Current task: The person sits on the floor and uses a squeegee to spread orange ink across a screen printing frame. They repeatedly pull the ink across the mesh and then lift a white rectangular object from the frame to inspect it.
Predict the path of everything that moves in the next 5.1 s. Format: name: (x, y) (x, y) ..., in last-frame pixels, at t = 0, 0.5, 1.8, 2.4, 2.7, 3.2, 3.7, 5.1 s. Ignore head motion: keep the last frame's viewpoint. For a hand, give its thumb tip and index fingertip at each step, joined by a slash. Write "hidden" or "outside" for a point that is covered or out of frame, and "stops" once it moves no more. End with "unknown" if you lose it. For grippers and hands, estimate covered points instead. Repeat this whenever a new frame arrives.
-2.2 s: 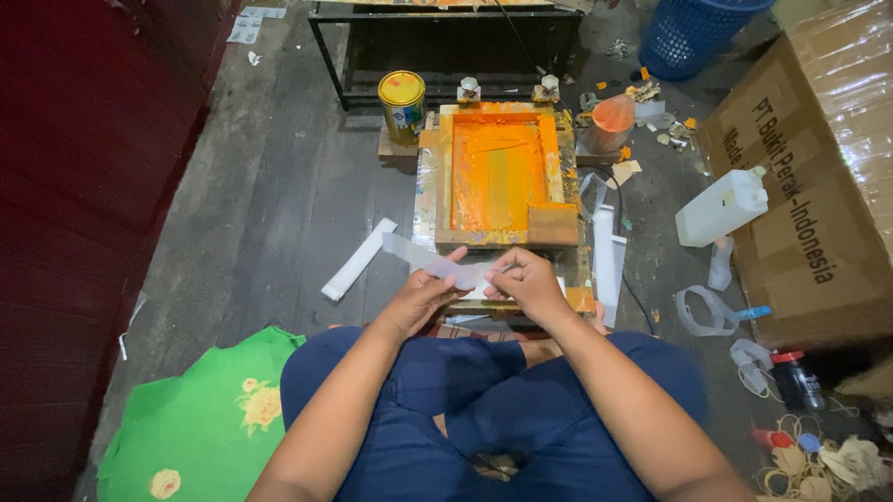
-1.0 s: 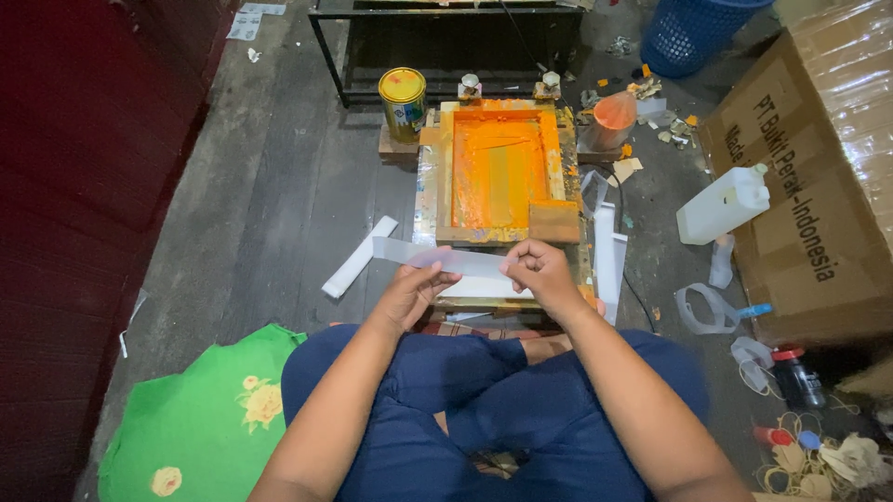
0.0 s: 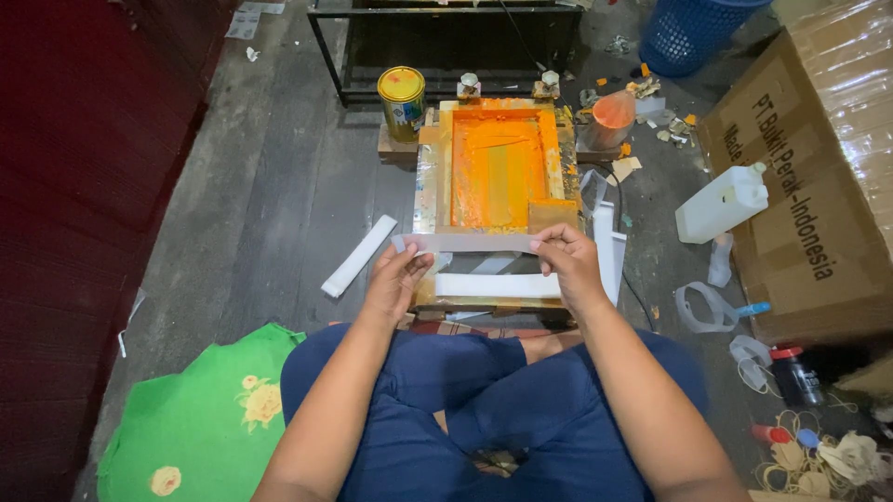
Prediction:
translucent white strip: (467, 243) (472, 238) (485, 243) (492, 249) (509, 264) (522, 280) (501, 266) (502, 261)
left hand: (415, 246)/(414, 245) (412, 245)/(410, 241) (418, 250)/(420, 239) (432, 258)/(427, 245) (446, 268)/(441, 252) (462, 285)/(460, 268) (444, 273)/(442, 257) (466, 308)/(466, 290)
right hand: (535, 243)/(537, 239) (535, 240)/(539, 235) (540, 237)/(550, 215) (518, 245)/(513, 237) (488, 264)/(483, 252) (472, 281)/(463, 268) (493, 266)/(486, 254) (523, 237)/(529, 237)

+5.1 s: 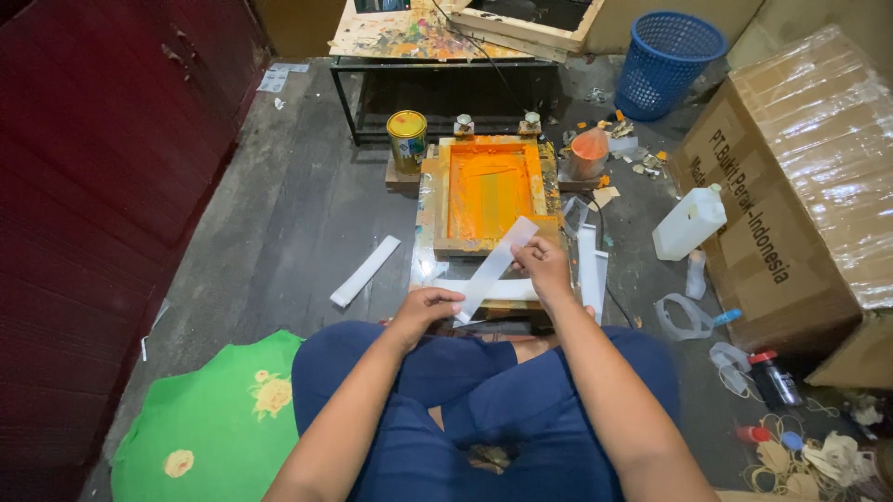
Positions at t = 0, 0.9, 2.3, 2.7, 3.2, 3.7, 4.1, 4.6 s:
translucent white strip: (494, 268) (488, 274) (487, 222) (491, 218) (495, 218) (494, 218) (491, 232) (491, 232)
wooden screen printing frame with orange ink: (490, 194) (490, 192) (492, 163) (492, 167) (492, 168) (491, 168) (491, 173) (493, 189)
wooden squeegee: (544, 230) (544, 230) (544, 183) (543, 185) (544, 187) (543, 188) (542, 197) (537, 231)
left hand: (461, 307)/(462, 294) (473, 322)/(479, 296) (483, 267)/(477, 254) (500, 287)/(493, 269) (504, 287)/(494, 265) (505, 285)/(495, 263) (501, 282)/(495, 269) (493, 274)/(487, 271)
right hand: (513, 248)/(518, 249) (514, 261)/(513, 231) (527, 213)/(536, 178) (527, 215)/(536, 181) (528, 217)/(536, 183) (528, 219)/(536, 186) (527, 229)/(535, 198) (527, 255)/(523, 221)

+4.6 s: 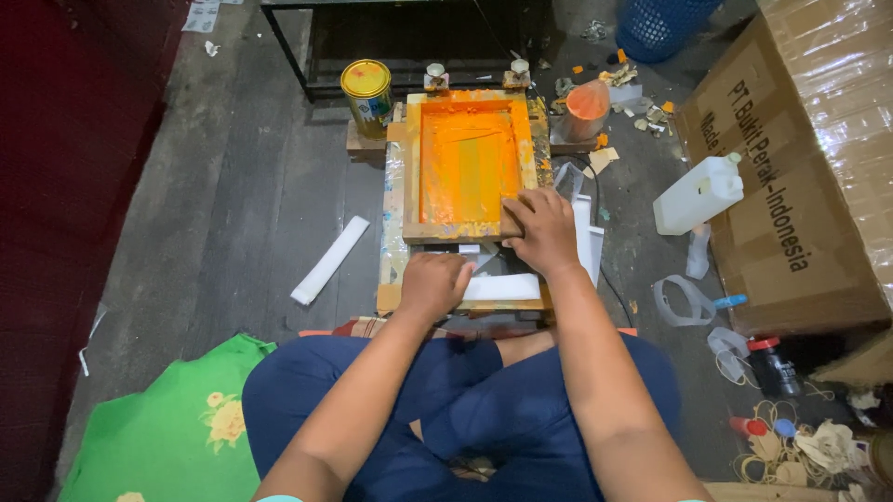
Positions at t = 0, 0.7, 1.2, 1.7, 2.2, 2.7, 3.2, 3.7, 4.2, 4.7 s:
wooden squeegee: (522, 215) (509, 209) (475, 182) (481, 225) (471, 190) (474, 214) (478, 194) (476, 197) (477, 212) (472, 195)
left hand: (472, 269)/(465, 262) (441, 249)/(417, 217) (436, 226)/(417, 195) (436, 254)/(417, 225) (444, 237)/(417, 194) (443, 237)/(418, 212) (442, 242)/(419, 204) (441, 240)/(418, 199) (435, 246)/(420, 226) (441, 244)/(419, 196)
right hand: (511, 241)/(505, 203) (521, 221)/(506, 207) (485, 193)/(471, 176) (493, 232)/(479, 221) (486, 202)/(473, 182) (489, 220)/(476, 208) (494, 200)/(480, 192) (488, 204)/(477, 192) (489, 214)/(478, 206) (487, 209)/(475, 187)

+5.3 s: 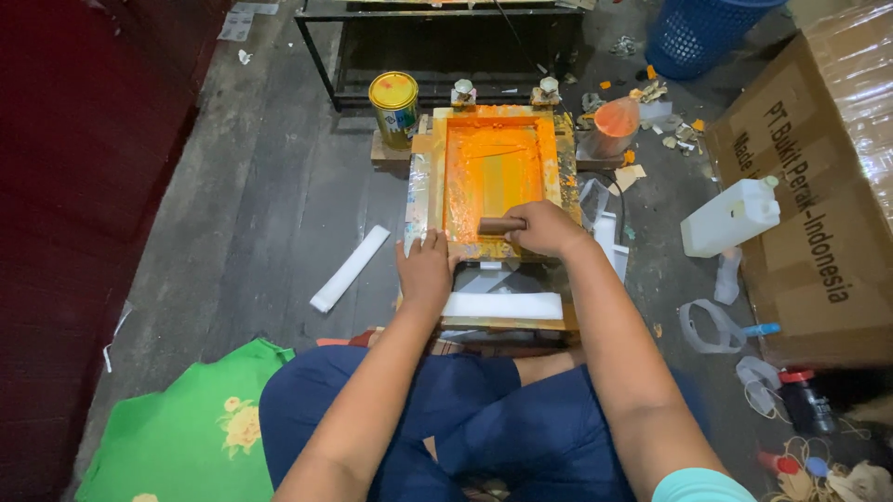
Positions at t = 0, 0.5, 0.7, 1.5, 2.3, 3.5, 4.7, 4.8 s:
wooden squeegee: (500, 226) (497, 197) (495, 204) (500, 218) (495, 212) (495, 199) (500, 232) (500, 224)
left hand: (460, 255)/(441, 235) (463, 262)/(441, 209) (462, 262)/(442, 207) (458, 258)/(439, 222) (455, 263)/(441, 212) (459, 266)/(438, 209) (459, 259)/(439, 223) (461, 260)/(440, 220)
right hand: (518, 231)/(504, 228) (516, 206)/(501, 187) (510, 215)/(499, 195) (514, 223)/(502, 219) (509, 222)/(497, 203) (515, 209)/(500, 192) (517, 238)/(499, 228) (517, 227)/(499, 218)

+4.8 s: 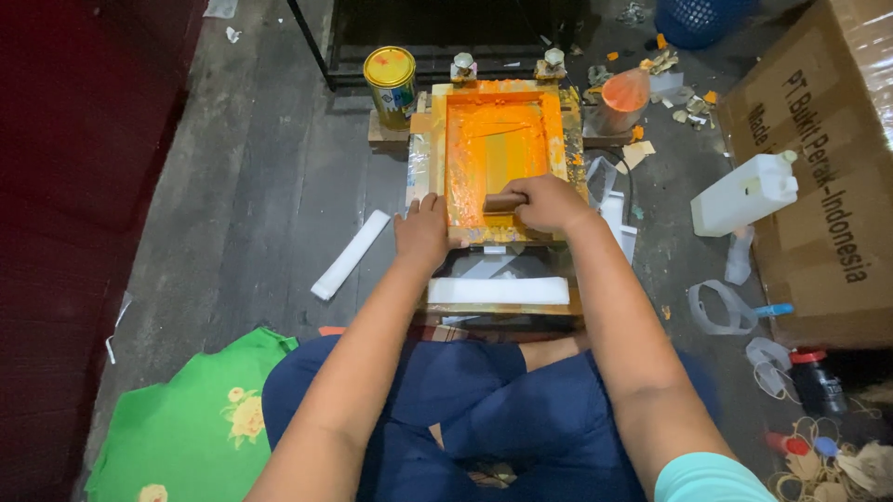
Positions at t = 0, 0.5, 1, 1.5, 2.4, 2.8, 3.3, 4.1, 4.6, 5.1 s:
wooden squeegee: (504, 202) (500, 184) (498, 201) (501, 205) (498, 204) (504, 216) (501, 183) (505, 208) (502, 181) (502, 208)
right hand: (521, 206)/(502, 196) (516, 193)/(502, 177) (513, 211)/(497, 191) (519, 212)/(502, 204) (513, 212)/(499, 193) (520, 221)/(508, 211) (519, 190)/(502, 177) (522, 213)/(509, 207) (519, 190)/(504, 177) (518, 214)/(503, 201)

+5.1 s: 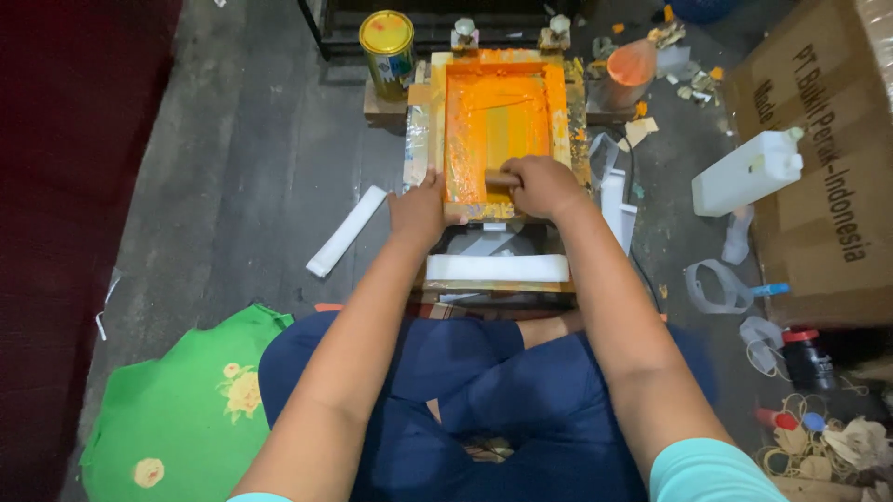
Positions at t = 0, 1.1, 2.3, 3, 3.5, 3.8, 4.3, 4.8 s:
wooden squeegee: (502, 180) (505, 164) (503, 149) (506, 176) (503, 155) (502, 177) (508, 167) (503, 155)
left hand: (459, 221)/(442, 175) (465, 225)/(444, 161) (467, 225)/(447, 145) (463, 220)/(443, 173) (466, 223)/(446, 154) (462, 225)/(444, 175) (462, 222)/(444, 167) (468, 226)/(446, 147)
right hand: (519, 187)/(504, 173) (521, 173)/(503, 156) (520, 163)/(503, 144) (525, 180)/(512, 177) (519, 167)/(504, 152) (516, 187)/(503, 170) (530, 175)/(517, 170) (519, 166)/(502, 149)

